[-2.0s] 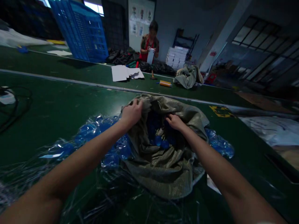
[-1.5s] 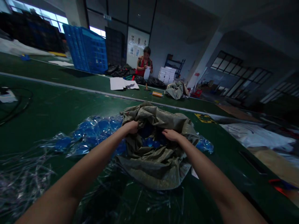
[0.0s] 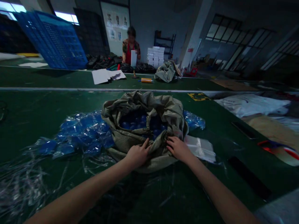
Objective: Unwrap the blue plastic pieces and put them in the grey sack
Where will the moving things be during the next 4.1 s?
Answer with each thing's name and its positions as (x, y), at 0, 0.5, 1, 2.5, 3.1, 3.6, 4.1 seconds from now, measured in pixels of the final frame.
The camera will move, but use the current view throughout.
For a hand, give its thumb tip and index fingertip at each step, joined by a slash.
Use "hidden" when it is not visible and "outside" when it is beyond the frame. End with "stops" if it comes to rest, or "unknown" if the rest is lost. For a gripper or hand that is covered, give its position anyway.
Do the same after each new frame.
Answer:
grey woven sack: (144, 129) (146, 128) (147, 124) (149, 134) stops
small clear plastic bag: hidden hidden hidden (147, 135) (148, 138) (146, 142) (143, 145)
left hand: (150, 154)/(152, 144) (163, 163)/(165, 149) (155, 153)/(158, 145) (138, 137)/(136, 136) (147, 142)/(142, 142) (147, 147)/(144, 150) (134, 147)/(131, 152)
right hand: (168, 144)/(165, 140) (195, 156)/(190, 151) (200, 152)/(201, 153) (156, 129)/(158, 137) (154, 134)/(157, 136) (149, 143)/(151, 142) (148, 151)/(149, 145)

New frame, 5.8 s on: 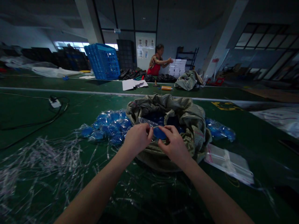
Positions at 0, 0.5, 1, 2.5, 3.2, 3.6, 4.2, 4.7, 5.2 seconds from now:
small clear plastic bag: (150, 128) (154, 132) (151, 127) (161, 113) (159, 116) (159, 118) (155, 118) (152, 122) (154, 122)
round blue plastic piece: (159, 133) (157, 135) (157, 132) (165, 123) (164, 123) (166, 121) (161, 125) (156, 127) (158, 127)
left hand: (152, 128)/(149, 134) (152, 128)/(149, 133) (155, 129)/(151, 133) (162, 134)/(156, 140) (164, 137)/(161, 143) (166, 142)/(165, 145) (138, 110)/(147, 118) (153, 126)/(155, 126) (158, 130)/(159, 125)
right hand: (161, 139)/(157, 126) (159, 139)/(155, 131) (160, 138)/(157, 130) (171, 127)/(165, 130) (169, 128)/(167, 125) (172, 126)/(169, 124) (166, 130)/(167, 120) (161, 135)/(161, 123) (162, 133)/(162, 125)

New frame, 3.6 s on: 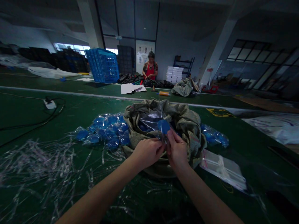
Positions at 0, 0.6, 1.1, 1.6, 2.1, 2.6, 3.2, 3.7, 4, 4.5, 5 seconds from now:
small clear plastic bag: (156, 123) (152, 123) (150, 127) (152, 127) (154, 123) (159, 128) (158, 132) stops
round blue plastic piece: (164, 126) (158, 130) (154, 132) (155, 132) (150, 124) (160, 131) (156, 139) (158, 138) (157, 138) (156, 140) (156, 140)
left hand: (163, 146)/(162, 150) (136, 115)/(145, 122) (150, 131)/(152, 130) (155, 135)/(156, 130) (151, 123)/(150, 120) (159, 130)/(158, 127) (154, 127)/(155, 127) (156, 129)/(157, 129) (151, 123)/(151, 126) (152, 125)/(151, 127) (152, 126)/(152, 127)
right hand: (169, 131)/(166, 129) (162, 135)/(164, 125) (158, 140)/(158, 128) (159, 138)/(159, 130) (169, 130)/(168, 135) (169, 130)/(168, 133) (163, 135)/(164, 138) (165, 138)/(164, 138) (167, 133)/(165, 135) (169, 129)/(168, 129) (169, 129)/(168, 131)

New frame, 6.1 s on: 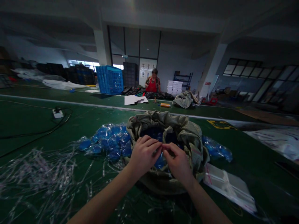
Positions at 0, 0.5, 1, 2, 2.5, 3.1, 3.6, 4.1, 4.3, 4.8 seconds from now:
small clear plastic bag: (161, 157) (161, 159) (160, 160) (160, 161) (158, 159) (159, 159) (160, 161) (160, 157) (164, 147) (172, 148)
round blue plastic piece: (160, 161) (160, 163) (160, 164) (160, 164) (159, 164) (160, 163) (160, 163) (161, 163) (167, 151) (171, 152)
left hand: (162, 147)/(163, 146) (161, 149)/(164, 149) (160, 148)/(162, 150) (160, 149)/(161, 150) (149, 138)/(151, 139) (161, 148)/(161, 148) (158, 146)/(158, 148) (150, 138)/(150, 141) (133, 122)/(132, 124) (148, 143)/(150, 141)
right hand: (164, 149)/(160, 148) (165, 151)/(161, 152) (165, 151)/(160, 151) (164, 151)/(160, 152) (164, 153)/(159, 153) (165, 152)/(160, 153) (163, 152)/(159, 152) (168, 150)/(164, 151) (176, 143)/(173, 143) (180, 142)/(177, 141)

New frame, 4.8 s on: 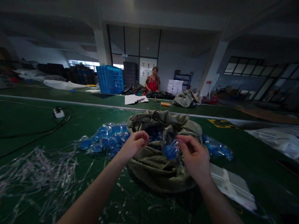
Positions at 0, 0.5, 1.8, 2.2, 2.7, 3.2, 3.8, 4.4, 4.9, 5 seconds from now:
small clear plastic bag: (171, 146) (164, 143) (165, 140) (166, 139) (167, 139) (164, 143) (162, 143) (159, 155) (156, 166) (156, 167)
round blue plastic piece: (171, 150) (162, 149) (165, 146) (166, 146) (167, 143) (164, 148) (161, 148) (159, 156) (156, 167) (156, 167)
left hand: (148, 142)/(150, 140) (156, 139)/(157, 142) (159, 138)/(158, 141) (161, 140)/(158, 143) (161, 142)/(158, 143) (160, 139)/(159, 137) (158, 138)/(154, 139) (156, 151)/(149, 150) (150, 160)/(150, 159) (150, 159)/(150, 158)
right hand: (180, 141)/(177, 139) (176, 142)/(174, 137) (175, 138)/(174, 140) (176, 137)/(176, 139) (179, 136)/(178, 138) (174, 139)/(173, 138) (170, 143)/(171, 141) (164, 152)/(166, 150) (163, 161)/(165, 160) (163, 161)/(165, 161)

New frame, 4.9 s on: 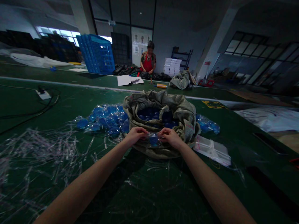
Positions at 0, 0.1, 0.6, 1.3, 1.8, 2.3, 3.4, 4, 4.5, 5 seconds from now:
small clear plastic bag: (153, 139) (154, 140) (154, 140) (154, 141) (154, 141) (154, 142) (152, 143) (113, 112) hidden hidden
round blue plastic piece: (153, 140) (154, 140) (153, 140) (154, 141) (154, 142) (154, 142) (152, 144) (114, 113) hidden hidden
left hand: (148, 135)/(148, 134) (148, 134)/(148, 133) (151, 136)/(149, 142) (150, 142)/(150, 146) (151, 144)/(150, 149) (152, 143)/(149, 147) (149, 144)/(145, 143) (112, 112)/(113, 108) (143, 115)/(144, 113) (143, 117)/(144, 114)
right hand: (160, 135)/(162, 134) (160, 135)/(161, 135) (162, 136)/(161, 130) (161, 142)/(163, 136) (161, 144)/(163, 138) (160, 143)/(159, 138) (162, 146)/(161, 144) (200, 163)/(197, 160) (209, 156)/(205, 151) unknown

